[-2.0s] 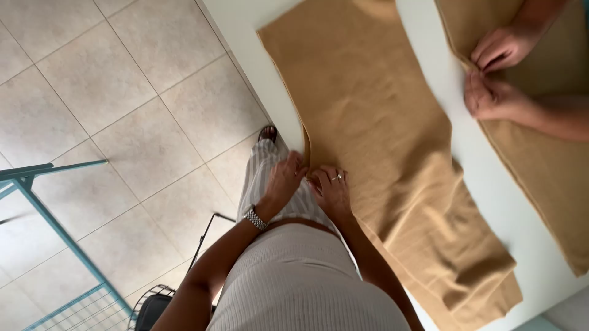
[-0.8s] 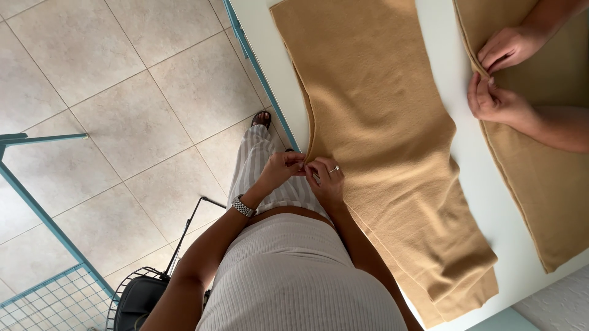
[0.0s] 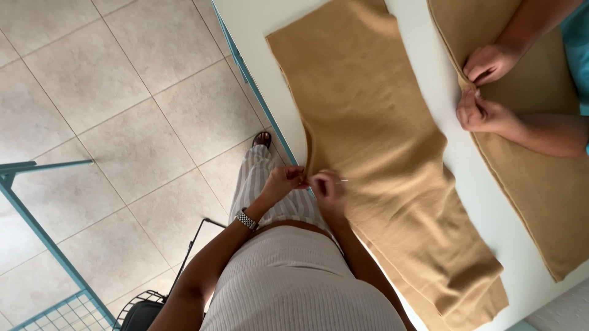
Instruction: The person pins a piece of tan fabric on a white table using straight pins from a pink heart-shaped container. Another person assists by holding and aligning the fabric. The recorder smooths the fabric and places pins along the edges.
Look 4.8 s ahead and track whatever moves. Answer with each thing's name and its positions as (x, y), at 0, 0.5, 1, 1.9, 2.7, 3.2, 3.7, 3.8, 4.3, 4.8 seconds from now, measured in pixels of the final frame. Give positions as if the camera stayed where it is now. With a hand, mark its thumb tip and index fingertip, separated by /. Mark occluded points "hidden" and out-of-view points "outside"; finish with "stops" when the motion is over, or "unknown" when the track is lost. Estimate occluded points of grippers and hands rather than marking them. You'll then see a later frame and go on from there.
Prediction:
tan fabric piece: (383, 167) (382, 156) (374, 157) (369, 148) (370, 153) (371, 152) (373, 150) (374, 151) (373, 156) (387, 171)
pink heart-shaped pin container: hidden outside outside (357, 45) stops
small bunch of straight pins: hidden hidden hidden hidden hidden hidden (364, 46) (368, 45) (380, 75) (371, 137)
left hand: (307, 177)/(309, 169) (300, 175)/(304, 171) (309, 179)/(305, 180) (306, 177)/(302, 179) (304, 176)/(304, 176) (304, 178)/(303, 178) (306, 177)/(302, 177) (306, 176)/(300, 179) (300, 170)/(302, 171) (296, 157)/(304, 173)
right hand: (317, 176)/(321, 173) (304, 177)/(306, 176) (328, 30)/outside (343, 64)/(353, 31) (358, 48)/(362, 47) (350, 61)/(357, 55) (363, 50)/(368, 45) (364, 49)/(370, 41) (380, 74)/(385, 72) (375, 131)/(376, 131)

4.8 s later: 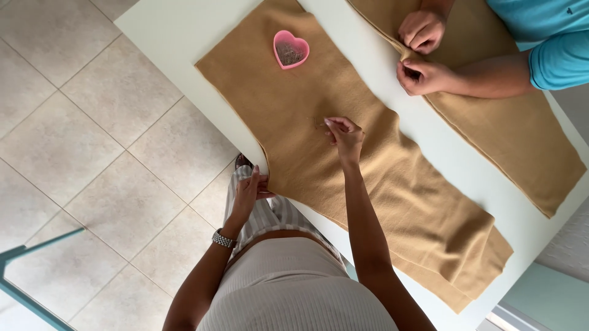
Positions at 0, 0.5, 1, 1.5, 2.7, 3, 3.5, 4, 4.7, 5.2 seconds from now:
left hand: (257, 166)/(272, 179) (277, 183)/(278, 180) (277, 183)/(276, 186) (274, 182)/(271, 181) (275, 184)/(274, 178) (274, 183)/(272, 178) (278, 186)/(277, 181) (280, 186)/(277, 182) (288, 183)/(280, 181) (294, 184)/(286, 181)
right hand: (327, 120)/(328, 119) (307, 165)/(307, 163) (281, 189)/(285, 183) (283, 185)/(281, 183) (284, 191)/(295, 188) (286, 191)/(291, 188) (288, 189)/(291, 188) (288, 187)/(289, 188) (296, 181)/(295, 179) (303, 183)/(301, 181)

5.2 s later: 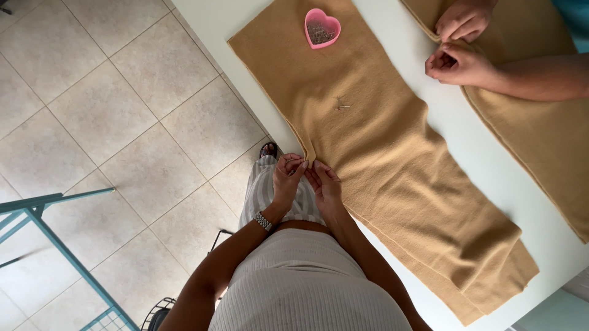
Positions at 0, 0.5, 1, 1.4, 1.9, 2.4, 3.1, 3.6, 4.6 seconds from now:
left hand: (307, 160)/(299, 157) (306, 161)/(299, 158) (284, 158)/(277, 155) (303, 144)/(291, 143) (299, 147)/(290, 145) (292, 147)/(289, 142) (292, 155)/(280, 139) (295, 145)/(285, 141) (291, 145)/(277, 130)
right hand: (316, 163)/(315, 162) (314, 164)/(313, 162) (318, 167)/(319, 157) (309, 172)/(300, 164) (339, 116)/(347, 104) (345, 113)/(349, 108) (351, 114)/(352, 106) (353, 117)/(353, 115) (300, 147)/(303, 147)

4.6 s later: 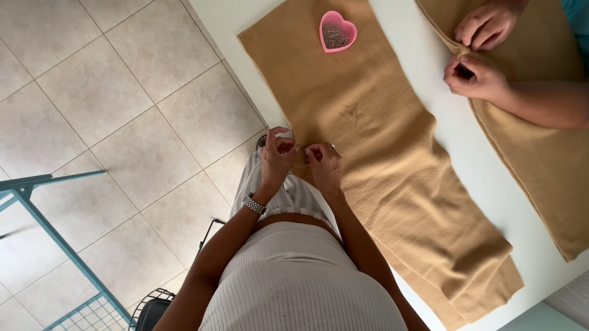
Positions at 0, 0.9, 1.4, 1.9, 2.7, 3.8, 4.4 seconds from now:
left hand: (299, 148)/(285, 132) (299, 149)/(287, 131) (302, 148)/(289, 132) (302, 148)/(289, 132) (306, 148)/(294, 133) (291, 145)/(283, 127) (292, 126)/(291, 105)
right hand: (306, 150)/(310, 149) (310, 149)/(310, 149) (312, 149)/(311, 147) (315, 147)/(313, 148) (315, 147)/(317, 145) (322, 148)/(324, 145) (355, 126)/(362, 127)

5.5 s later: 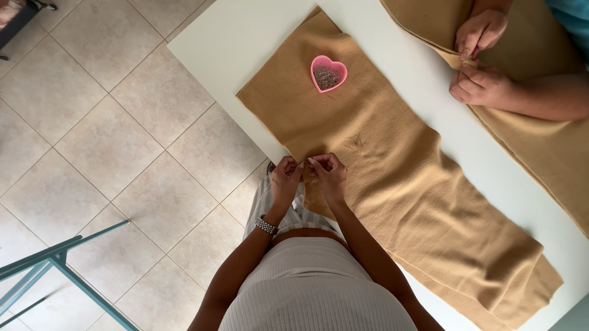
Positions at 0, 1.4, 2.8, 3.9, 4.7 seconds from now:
tan fabric piece: (382, 175) (387, 181) (389, 190) (388, 190) (394, 176)
right hand: (311, 160)/(315, 160) (309, 165)/(312, 166) (316, 160)/(314, 159) (317, 159)/(316, 161) (319, 169)/(316, 164)

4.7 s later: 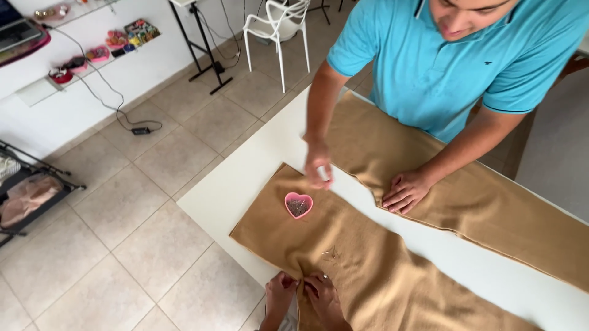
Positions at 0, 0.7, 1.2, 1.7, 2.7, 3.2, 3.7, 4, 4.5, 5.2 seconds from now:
tan fabric piece: (375, 280) (371, 287) (370, 289) (364, 287) stops
left hand: (298, 283)/(296, 283) (287, 288)/(286, 286) (282, 264)/(274, 260) (280, 265)/(275, 269) (284, 274)/(283, 277) (282, 271)/(280, 276) (282, 274)/(280, 275) stops
right hand: (307, 286)/(304, 282) (310, 285)/(307, 273) (338, 265)/(343, 254) (337, 256)/(342, 254) (287, 266)/(288, 264) (289, 268)/(292, 269) (288, 270)/(291, 270) (289, 269)/(290, 267) (287, 270)/(289, 270) (284, 274)/(285, 276)

